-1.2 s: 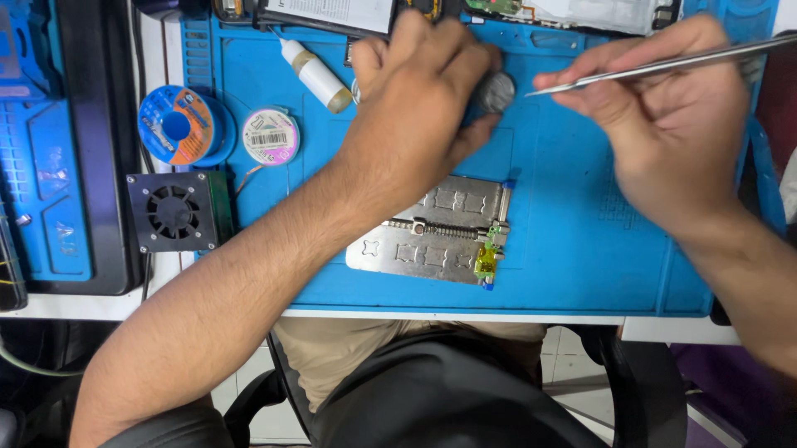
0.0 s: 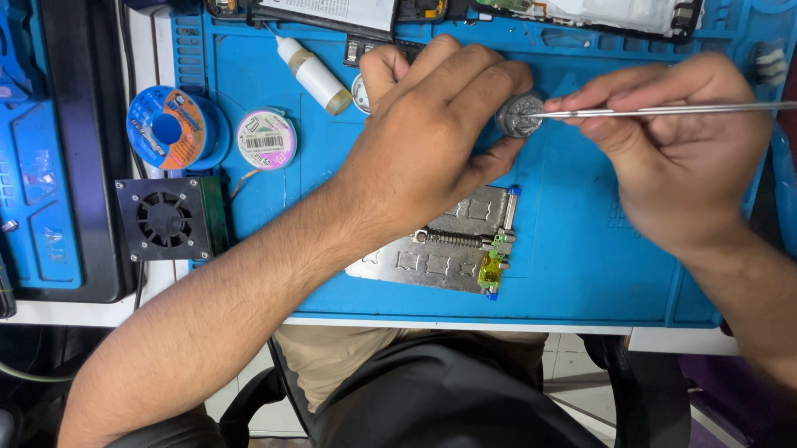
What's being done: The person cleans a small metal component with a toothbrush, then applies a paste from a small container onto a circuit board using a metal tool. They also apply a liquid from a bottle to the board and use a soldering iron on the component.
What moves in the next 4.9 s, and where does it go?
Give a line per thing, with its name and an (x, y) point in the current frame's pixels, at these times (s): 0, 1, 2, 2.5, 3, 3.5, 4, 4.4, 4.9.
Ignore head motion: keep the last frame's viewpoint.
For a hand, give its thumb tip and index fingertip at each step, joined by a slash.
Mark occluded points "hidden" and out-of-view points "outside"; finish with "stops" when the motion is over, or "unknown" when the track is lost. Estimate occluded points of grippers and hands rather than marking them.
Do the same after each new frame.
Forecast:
metal tweezers: (670, 111) (642, 190) (635, 175) stops
small round container of gray paste: (521, 115) (481, 89) stops
left hand: (515, 147)/(528, 85) (481, 122)/(474, 54) stops
right hand: (585, 112)/(623, 97) (559, 231)/(563, 220) (561, 227)/(577, 213) (560, 228)/(574, 217) (559, 229)/(573, 219) (559, 227)/(573, 215) (558, 228)/(575, 214) (556, 230)/(570, 219) (554, 232)/(572, 221)

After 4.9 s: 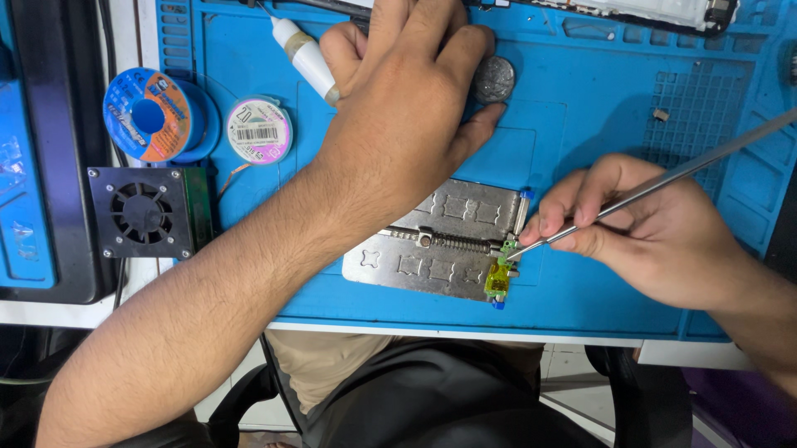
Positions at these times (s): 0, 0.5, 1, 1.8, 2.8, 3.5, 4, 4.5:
metal tweezers: (658, 180) (663, 177) (643, 125) (699, 119) stops
small white needle-tip bottle: (306, 60) (306, 60) (409, 119) (637, 250) (574, 219) (576, 216) (636, 201) outside
left hand: (490, 116)/(484, 45) (490, 107)/(485, 31) (357, 0)/outside (574, 299)/(574, 273) (402, 232)/(410, 207) (402, 226)/(413, 202) (397, 230)/(407, 209) unknown
right hand: (563, 236)/(584, 225) (563, 234)/(584, 223) (635, 202)/(633, 172) (589, 239)/(659, 186) (573, 223)/(581, 202) (573, 222)/(581, 197) (625, 212)/(646, 181) outside

